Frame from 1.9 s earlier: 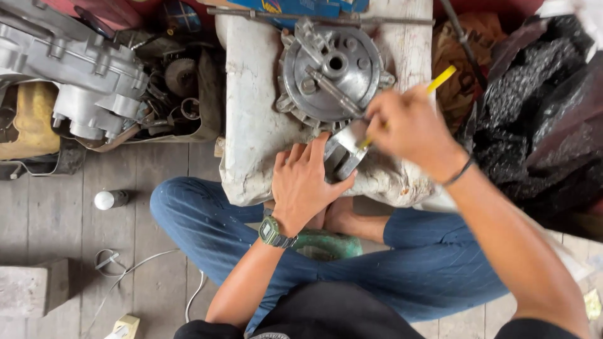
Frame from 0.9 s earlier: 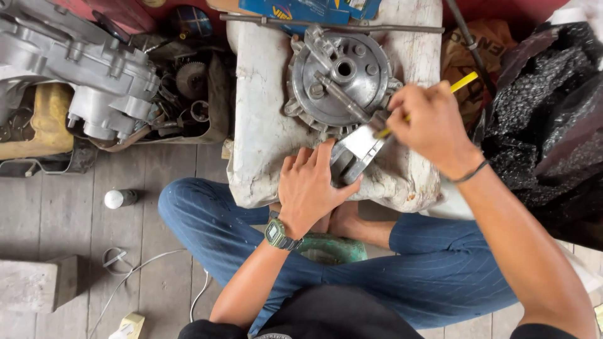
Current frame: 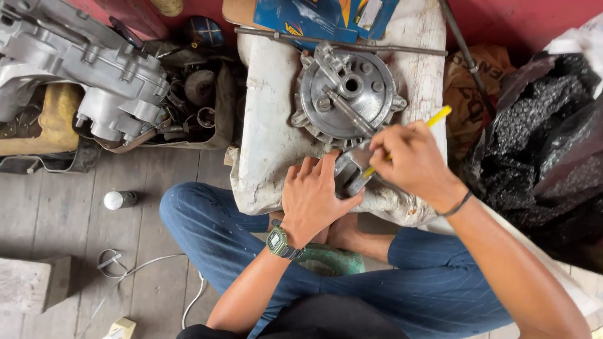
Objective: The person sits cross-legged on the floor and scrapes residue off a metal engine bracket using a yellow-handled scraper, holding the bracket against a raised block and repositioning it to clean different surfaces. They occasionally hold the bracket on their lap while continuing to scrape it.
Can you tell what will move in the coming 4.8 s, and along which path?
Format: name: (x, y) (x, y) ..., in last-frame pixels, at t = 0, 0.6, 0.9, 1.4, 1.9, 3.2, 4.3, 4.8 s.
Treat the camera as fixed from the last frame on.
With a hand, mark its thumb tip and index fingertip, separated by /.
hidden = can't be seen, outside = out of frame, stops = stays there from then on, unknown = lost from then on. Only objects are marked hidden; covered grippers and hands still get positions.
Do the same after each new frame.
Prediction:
yellow-handled scraper brush: (405, 142) (414, 135) (417, 130) (407, 138) (403, 144) (408, 135) (409, 124) (405, 126)
right hand: (376, 145)/(376, 146) (383, 137)/(380, 136) (385, 132)/(382, 130) (377, 142)/(373, 144) (375, 145)/(374, 147) (380, 137)/(375, 142) (378, 130)/(378, 137) (378, 133)/(374, 142)

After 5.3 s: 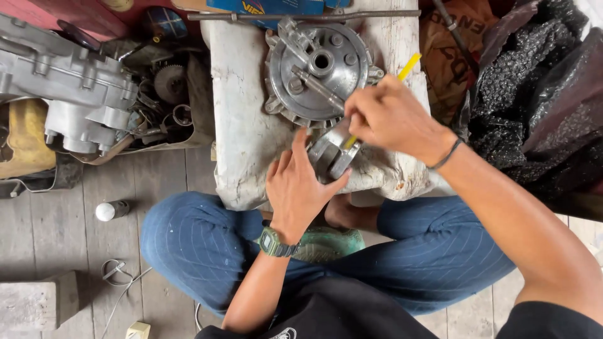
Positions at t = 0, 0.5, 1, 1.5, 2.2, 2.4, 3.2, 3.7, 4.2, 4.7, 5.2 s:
yellow-handled scraper brush: (382, 102) (393, 80) (388, 96) (384, 95) (384, 96) (384, 102) (395, 101) (400, 99) (402, 93) stops
forked metal bracket with shaft: (340, 134) (347, 124) (344, 126) (343, 121) (342, 120) (343, 124) stops
left hand: (346, 171)/(304, 129) (341, 184)/(307, 160) (340, 183)/(307, 159) (341, 177)/(309, 154) (334, 179)/(307, 156) (334, 180)/(308, 156) (334, 208)/(320, 190) (325, 203)/(301, 190) (314, 238)/(310, 234) outside (347, 224)/(356, 216)
right hand: (354, 114)/(356, 109) (367, 86)/(365, 81) (359, 102)/(358, 101) (354, 103)/(353, 98) (358, 96)/(357, 93) (358, 100)/(356, 100) (371, 91)/(373, 83) (374, 83)/(379, 79) (378, 78)/(382, 75) (383, 78)/(384, 75) (372, 81)/(379, 80)

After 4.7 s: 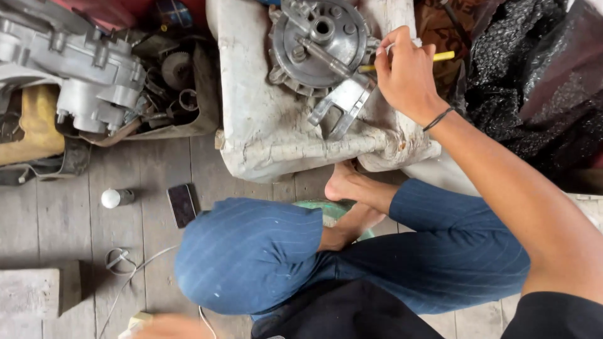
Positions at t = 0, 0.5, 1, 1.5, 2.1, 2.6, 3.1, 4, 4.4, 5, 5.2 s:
yellow-handled scraper brush: (405, 62) (401, 63) (407, 61) (402, 70) (374, 186) (406, 226) (373, 147) (383, 82) (388, 92) (415, 88) (411, 91)
left hand: outside (351, 207)/(360, 199) (340, 215)/(331, 214) (324, 209)/(320, 209) (309, 185)/(311, 181) (337, 159)/(323, 173) (277, 217)/(280, 204) (213, 131)/(219, 118) (317, 144)/(295, 110) (350, 136)/(321, 95) (347, 134)/(321, 95)
right hand: (385, 49)/(386, 45) (374, 50)/(381, 49) (377, 51)/(384, 48) (373, 60)/(378, 57) (349, 192)/(352, 186) (371, 219)/(381, 226) (370, 155)/(381, 157) (374, 83)/(377, 78) (371, 87)/(375, 83) (403, 76)/(408, 75) (396, 77)/(400, 77)

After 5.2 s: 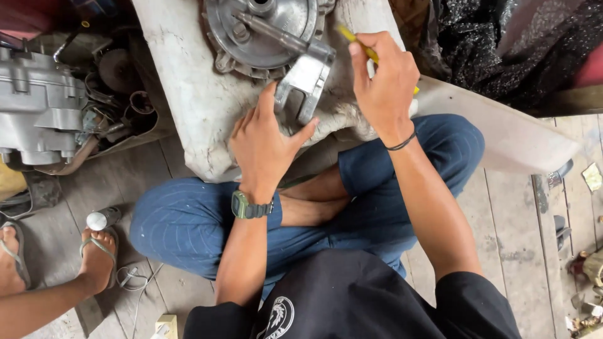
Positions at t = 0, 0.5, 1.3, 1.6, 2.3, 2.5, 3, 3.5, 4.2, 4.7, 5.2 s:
yellow-handled scraper brush: (374, 57) (367, 61) (369, 55) (365, 74) (360, 76) (360, 77) (417, 79) (435, 112) (412, 138) (409, 143) (472, 69)
forked metal bracket with shaft: (309, 71) (306, 75) (315, 66) (315, 67) (315, 70) (313, 71) (320, 72) (377, 94) (372, 98) stops
left hand: (314, 118)/(273, 82) (308, 125)/(274, 82) (312, 111)/(287, 70) (313, 108)/(294, 66) (307, 106)/(282, 67) (304, 107)/(280, 71) (320, 103)/(287, 74) (373, 127)/(339, 93) (374, 127)/(337, 101) (371, 134)/(340, 103) (368, 133)/(339, 101)
right hand: (354, 44)/(359, 42) (345, 53)/(350, 48) (342, 47)/(353, 43) (341, 68)/(346, 63) (342, 64)/(349, 66) (340, 62)/(346, 65) (394, 61)/(400, 62) (416, 98)/(421, 93) (379, 119)/(390, 123) (378, 122)/(388, 128) (464, 60)/(466, 59)

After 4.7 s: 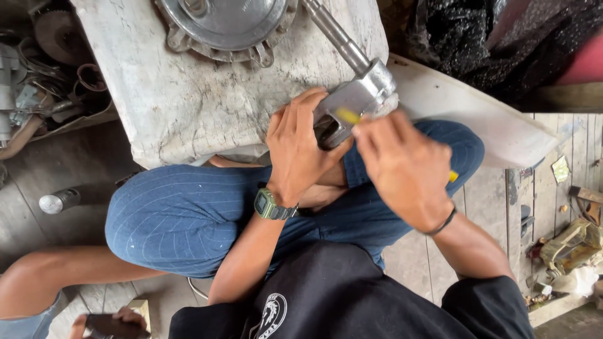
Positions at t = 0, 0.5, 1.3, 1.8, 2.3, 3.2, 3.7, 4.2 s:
yellow-handled scraper brush: (396, 143) (465, 68) (465, 62) (466, 57) (426, 74) (398, 102) (400, 103) (400, 110)
forked metal bracket with shaft: (361, 93) (361, 96) (365, 91) (365, 84) (342, 84) (350, 69) (352, 81) (353, 87)
left hand: (356, 130)/(325, 95) (353, 129)/(324, 93) (355, 121)/(326, 89) (356, 123)/(329, 94) (348, 115)/(310, 93) (353, 103)/(319, 81) (356, 116)/(325, 89) (358, 120)/(321, 99)
right hand: (364, 119)/(375, 125) (458, 58)/(459, 56) outside (441, 50)/(452, 44) (401, 66)/(404, 61) (367, 89)/(372, 92) (380, 95)/(381, 91) (371, 100)/(374, 105)

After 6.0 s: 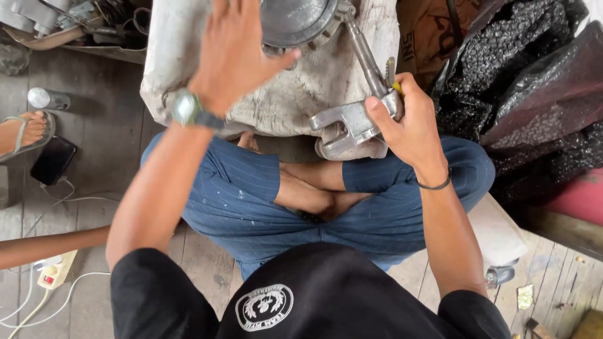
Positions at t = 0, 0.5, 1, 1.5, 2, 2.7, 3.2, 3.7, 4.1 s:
yellow-handled scraper brush: (397, 88) (395, 82) (395, 88) (389, 90) (385, 91) (393, 86) (388, 72) (418, 114) (440, 89)
forked metal bracket with shaft: (366, 115) (364, 110) (363, 116) (356, 121) (355, 123) (360, 113) (360, 102) stops
round metal wheel hub: (297, 21) (287, 24) (282, 26) (280, 38) (288, 45) (300, 39) stops
right hand: (370, 95)/(383, 89) (369, 98)/(377, 97) (365, 101)/(374, 97) (360, 108)/(370, 94) (364, 102)/(371, 97) (378, 91)/(383, 87) (373, 77)/(381, 81) (396, 100)/(401, 92) (378, 103)/(394, 103)

